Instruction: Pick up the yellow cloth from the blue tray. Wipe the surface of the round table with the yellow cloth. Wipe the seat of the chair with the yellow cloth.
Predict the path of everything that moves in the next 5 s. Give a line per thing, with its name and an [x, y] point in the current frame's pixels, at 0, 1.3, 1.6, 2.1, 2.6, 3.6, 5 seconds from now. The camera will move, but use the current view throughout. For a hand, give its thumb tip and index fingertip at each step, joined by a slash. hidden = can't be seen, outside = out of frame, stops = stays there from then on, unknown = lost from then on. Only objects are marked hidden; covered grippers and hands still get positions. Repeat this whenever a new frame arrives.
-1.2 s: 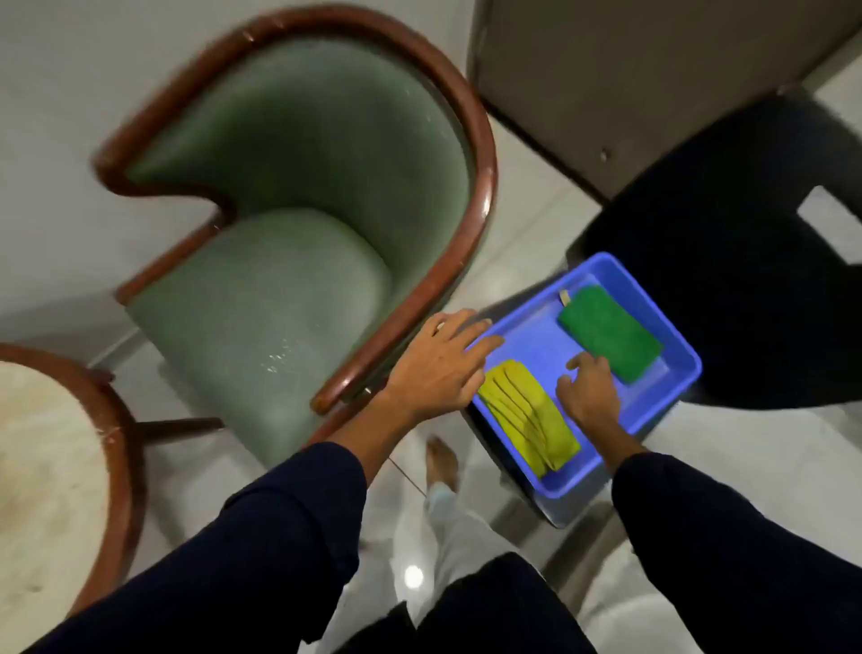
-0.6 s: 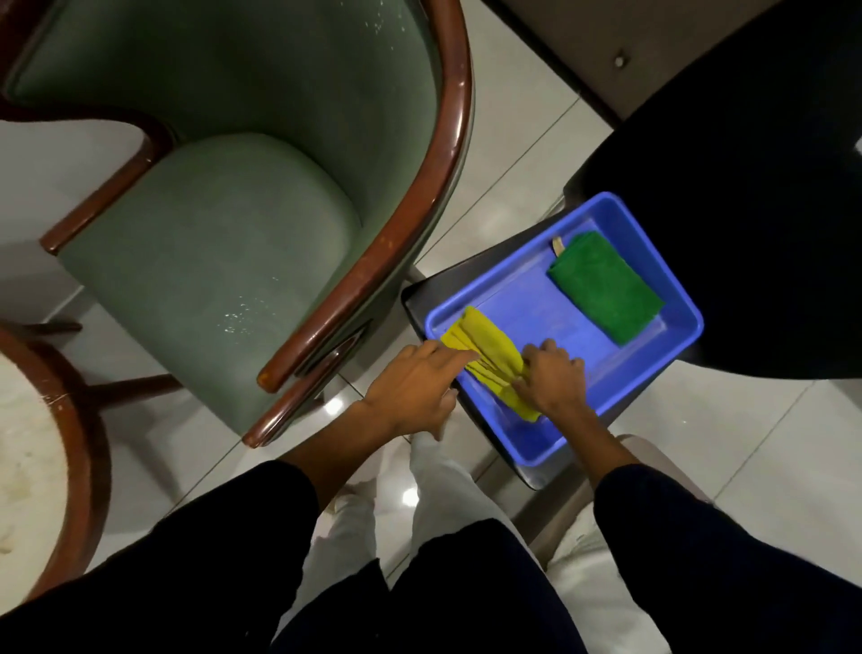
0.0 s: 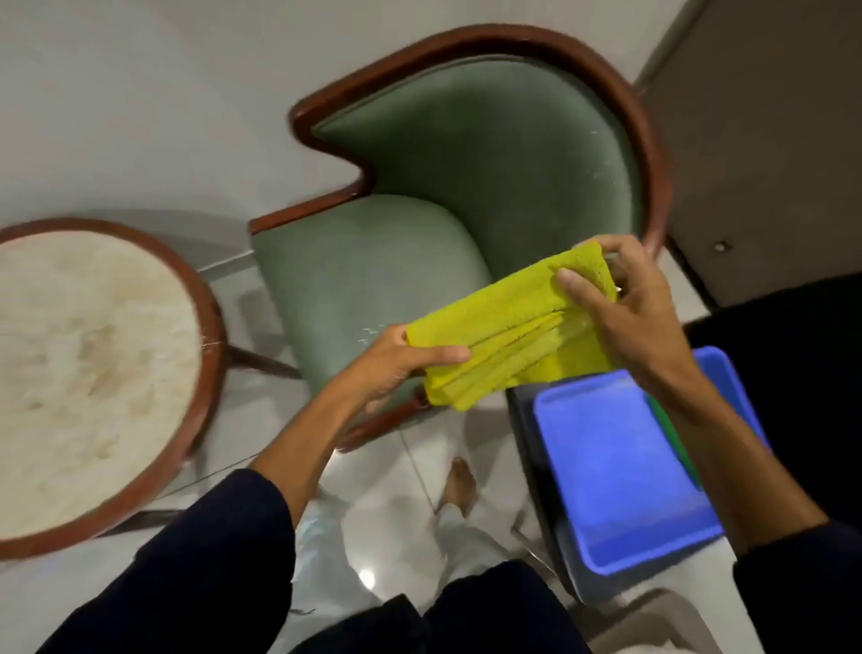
yellow cloth: [515, 328] [118, 271] [156, 372] [133, 370] [179, 385] [360, 257] [323, 323]
left hand: [464, 364]/[472, 339] [78, 361]/[66, 345] [72, 362]/[54, 350] [78, 345]/[86, 343] [154, 383]/[147, 346] [237, 310]/[219, 290] [233, 307]/[222, 294]
right hand: [555, 277]/[573, 258] [97, 279]/[121, 249] [153, 393]/[149, 364] [115, 399]/[123, 351] [199, 402]/[235, 385] [358, 261]/[379, 242] [311, 334]/[329, 307]

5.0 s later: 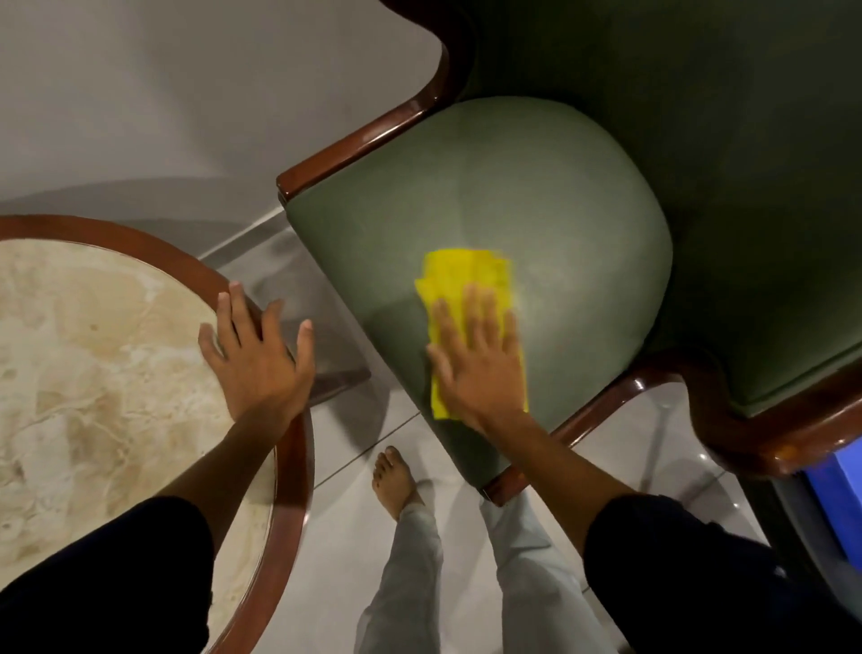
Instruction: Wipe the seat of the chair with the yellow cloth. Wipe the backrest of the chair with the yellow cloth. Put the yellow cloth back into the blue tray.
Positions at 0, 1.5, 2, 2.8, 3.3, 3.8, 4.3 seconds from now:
yellow cloth: [473, 332] outside outside outside outside outside outside
left hand: [303, 324]/[275, 305] outside outside [682, 30]/outside outside/[843, 527] unknown
right hand: [434, 346]/[448, 298] outside outside outside outside/[823, 431] outside outside

